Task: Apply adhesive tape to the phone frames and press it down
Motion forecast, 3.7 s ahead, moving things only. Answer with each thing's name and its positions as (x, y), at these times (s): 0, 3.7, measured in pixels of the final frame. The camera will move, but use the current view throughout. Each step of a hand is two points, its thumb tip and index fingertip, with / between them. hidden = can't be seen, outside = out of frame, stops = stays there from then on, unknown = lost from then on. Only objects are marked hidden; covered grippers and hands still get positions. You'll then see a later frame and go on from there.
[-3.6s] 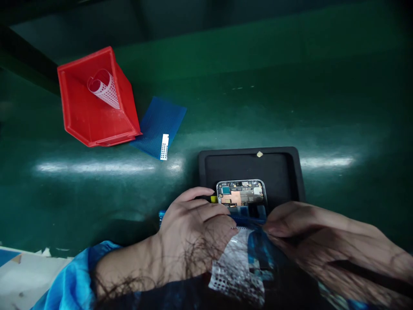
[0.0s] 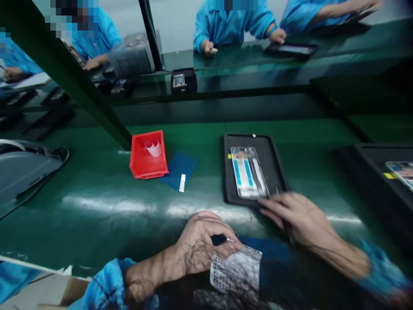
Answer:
black tray with phone frame: (254, 171) (199, 117)

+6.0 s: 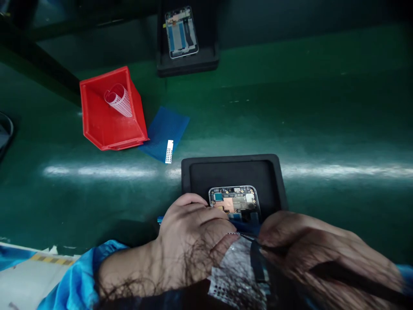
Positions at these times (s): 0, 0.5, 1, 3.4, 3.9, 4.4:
black tray with phone frame: hidden hidden hidden hidden (291, 61) (241, 34)
blue film with white adhesive tape sheet: (240, 269) (242, 265) (244, 262) hidden hidden (230, 229)
black tweezers: hidden hidden (352, 227) hidden (410, 61) hidden

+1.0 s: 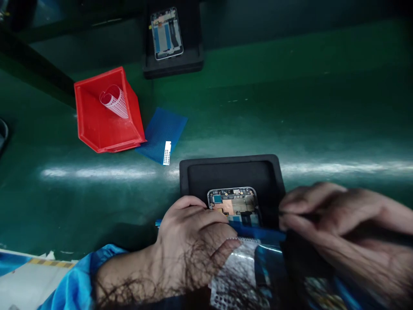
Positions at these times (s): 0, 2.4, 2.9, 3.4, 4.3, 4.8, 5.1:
black tray with phone frame: hidden hidden (289, 59) (238, 32) stops
blue film with white adhesive tape sheet: (244, 267) hidden hidden (230, 231) (242, 268) stops
black tweezers: (355, 231) hidden (411, 57) hidden hidden hidden hidden

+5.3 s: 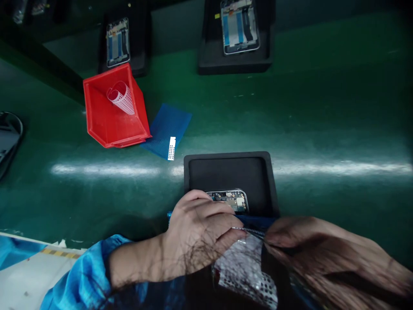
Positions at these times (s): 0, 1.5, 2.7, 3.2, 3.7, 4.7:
black tweezers: hidden (309, 211) (340, 248) (329, 247) (331, 255) (322, 217)
left hand: (250, 227)/(237, 230) (248, 232)/(241, 239) (241, 228)/(238, 237) (239, 228)/(235, 237) (245, 224)/(238, 234) (245, 226)/(235, 235)

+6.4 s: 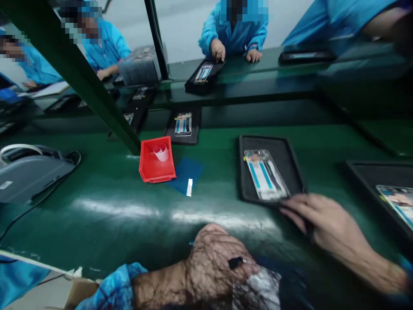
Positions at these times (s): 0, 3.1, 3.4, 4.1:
black tray with phone frame: (270, 171) (241, 141) stops
blue film with white adhesive tape sheet: (268, 287) hidden (257, 289) (260, 276)
black tweezers: (308, 226) (316, 277) (314, 267) (330, 238)
right hand: (278, 204)/(280, 199) (279, 276)/(297, 289) (279, 256)/(305, 283) (286, 234)/(315, 247)

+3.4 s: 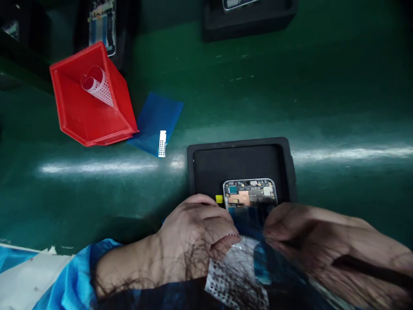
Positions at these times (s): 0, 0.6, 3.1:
blue film with white adhesive tape sheet: (240, 268) (247, 262) (245, 263)
black tweezers: (342, 262) (379, 208) (373, 210)
right hand: (281, 242)/(313, 272) (293, 197)/(340, 219) (277, 198)/(324, 218)

